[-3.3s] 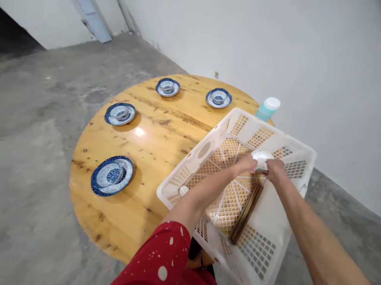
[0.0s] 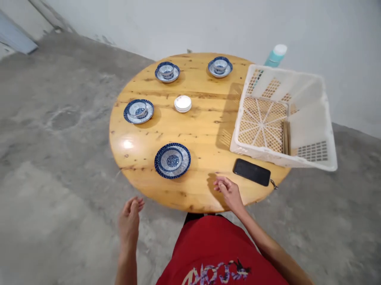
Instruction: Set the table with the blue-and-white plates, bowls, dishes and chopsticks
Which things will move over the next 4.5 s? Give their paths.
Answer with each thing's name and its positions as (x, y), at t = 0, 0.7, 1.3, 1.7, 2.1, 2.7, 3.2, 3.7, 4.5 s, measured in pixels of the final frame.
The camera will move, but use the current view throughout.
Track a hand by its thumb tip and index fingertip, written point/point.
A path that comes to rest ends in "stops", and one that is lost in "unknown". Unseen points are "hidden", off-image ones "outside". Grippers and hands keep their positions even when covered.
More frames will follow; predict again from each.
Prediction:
small white dish: (183, 102) (183, 102) (183, 102) (183, 102) (183, 102) (182, 102) (195, 112) (205, 173) (200, 173)
left hand: (137, 200)/(140, 198) (113, 249)/(119, 239) (74, 220)/(85, 212) (100, 160)/(108, 160) (119, 124)/(123, 127) unknown
right hand: (219, 183)/(217, 180) (196, 216)/(196, 211) (133, 216)/(141, 213) (145, 165)/(148, 167) (154, 134)/(154, 140) (188, 108)/(186, 111) (199, 122)/(199, 124) (209, 186)/(209, 185) (212, 180)/(215, 182)

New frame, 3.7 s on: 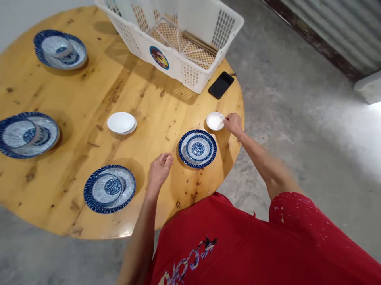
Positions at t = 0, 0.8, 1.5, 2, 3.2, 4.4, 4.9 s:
small white dish: (121, 122) (121, 122) (122, 123) (116, 125) (154, 179) (151, 183) (151, 183)
left hand: (170, 157)/(172, 157) (152, 156)/(154, 155) (111, 129)/(112, 130) (100, 125)/(101, 125) (152, 192)/(157, 193) (138, 202)/(144, 204) (122, 213)/(131, 212)
right hand: (226, 122)/(224, 122) (226, 114)/(226, 113) (132, 119)/(137, 119) (131, 123)/(134, 126) (162, 176)/(165, 176) (137, 125)/(137, 128) (131, 133)/(129, 136)

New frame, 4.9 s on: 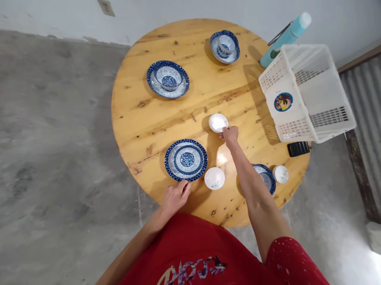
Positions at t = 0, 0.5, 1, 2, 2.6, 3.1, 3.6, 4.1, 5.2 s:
small white dish: (218, 123) (218, 123) (218, 123) (218, 123) (218, 123) (218, 123) (215, 115) (190, 124) (169, 119)
left hand: (188, 186)/(189, 189) (165, 175)/(168, 178) (159, 151)/(162, 155) (126, 105)/(130, 111) (112, 47)/(114, 54) (146, 47)/(146, 54) (195, 64)/(191, 68) (197, 77)/(193, 79) (195, 91)/(192, 96)
right hand: (223, 130)/(221, 131) (205, 128)/(203, 130) (205, 129)/(203, 131) (216, 115)/(211, 116) (136, 140)/(139, 144) (187, 119)/(182, 118) (211, 116)/(210, 116) (182, 124)/(177, 122) (160, 122)/(155, 121)

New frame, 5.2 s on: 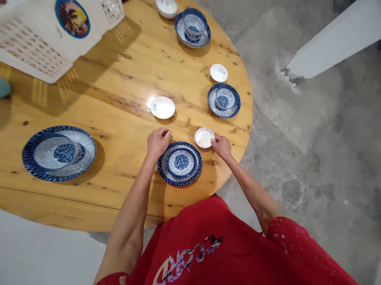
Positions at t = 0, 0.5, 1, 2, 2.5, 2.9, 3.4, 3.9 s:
small white dish: (163, 108) (163, 108) (148, 125) (114, 166) (110, 167) stops
right hand: (213, 140)/(213, 145) (214, 134)/(217, 141) (178, 107)/(179, 108) (128, 159)/(129, 160) (148, 169)/(149, 165) (178, 184)/(180, 180) (181, 184)/(184, 180) (188, 195)/(185, 194)

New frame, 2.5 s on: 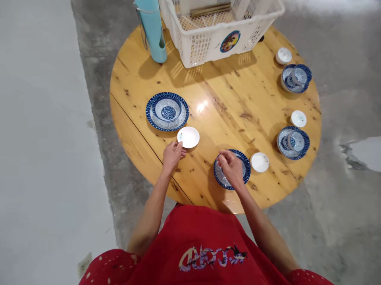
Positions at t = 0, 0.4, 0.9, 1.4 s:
left hand: (183, 143)/(183, 147) (184, 145)/(186, 147) (184, 145)/(184, 148) (168, 160)/(169, 162)
right hand: (220, 156)/(217, 153) (234, 182)/(232, 180) (236, 183)/(233, 182) (235, 196)/(229, 194)

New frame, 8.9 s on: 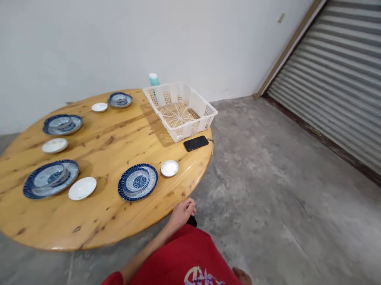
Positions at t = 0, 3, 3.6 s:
left hand: (193, 205)/(194, 209) (173, 186)/(173, 196) (175, 187)/(176, 196)
right hand: (238, 270)/(236, 272) (192, 124)/(191, 120) (185, 115)/(188, 119)

